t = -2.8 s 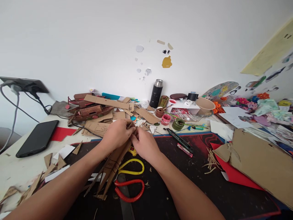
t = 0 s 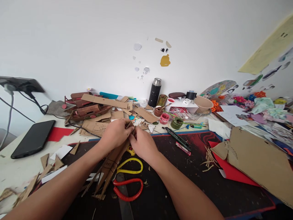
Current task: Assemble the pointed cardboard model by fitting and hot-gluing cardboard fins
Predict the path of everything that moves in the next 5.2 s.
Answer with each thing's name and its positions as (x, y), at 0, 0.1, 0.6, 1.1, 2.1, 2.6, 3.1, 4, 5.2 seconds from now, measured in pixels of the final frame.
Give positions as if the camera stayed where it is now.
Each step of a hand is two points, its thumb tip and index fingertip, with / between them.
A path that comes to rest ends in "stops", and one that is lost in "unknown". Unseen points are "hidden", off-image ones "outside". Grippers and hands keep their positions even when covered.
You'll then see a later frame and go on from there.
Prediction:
pointed brown cardboard model: (112, 158) (112, 158) (112, 158) (112, 158) (111, 158) (111, 157) (113, 157) (120, 153) (116, 144)
left hand: (131, 128)/(130, 131) (131, 128)/(129, 131) (132, 127)/(130, 131) (132, 128)/(130, 131) (132, 127)/(130, 131) (133, 124)/(128, 128) (136, 120)/(128, 128) (137, 122)/(132, 120) unknown
right hand: (130, 134)/(132, 134) (130, 134)/(132, 134) (130, 134)/(132, 135) (130, 134)/(132, 134) (130, 134)/(132, 135) (129, 132)/(132, 135) (128, 131)/(131, 132) (131, 127)/(134, 131) (129, 123)/(130, 128)

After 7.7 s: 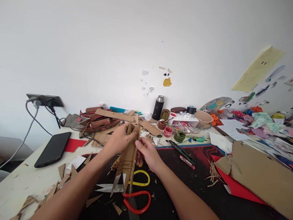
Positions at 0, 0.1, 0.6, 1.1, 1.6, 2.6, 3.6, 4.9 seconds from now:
pointed brown cardboard model: (128, 156) (128, 156) (127, 156) (129, 155) (130, 154) (130, 154) (127, 158) (126, 166)
left hand: (136, 131)/(134, 132) (136, 131)/(134, 132) (138, 132)/(135, 133) (140, 133)/(138, 134) (141, 132)/(139, 133) (141, 130)/(138, 134) (136, 132)/(135, 130) (138, 138)/(139, 137)
right hand: (135, 140)/(136, 146) (135, 140)/(136, 146) (135, 140)/(135, 146) (137, 139)/(136, 144) (137, 139)/(137, 144) (145, 133)/(141, 142) (139, 136)/(139, 140) (138, 141)/(140, 145)

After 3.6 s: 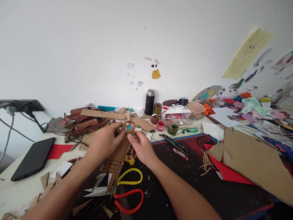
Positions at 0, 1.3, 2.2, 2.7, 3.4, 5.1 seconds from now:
pointed brown cardboard model: (116, 159) (116, 167) (99, 135) (100, 138) (100, 141) hidden
yellow hot glue gun: (130, 160) (130, 160) (113, 159) (116, 157) (116, 154) (135, 128)
left hand: (124, 130)/(124, 128) (127, 137)/(130, 135) (96, 110)/(99, 110) (100, 111)/(102, 113) (105, 113)/(105, 115) unknown
right hand: (127, 134)/(128, 138) (128, 139)/(131, 143) (116, 150)/(120, 154) (114, 164)/(121, 152) (119, 158)/(119, 152) (136, 129)/(134, 134)

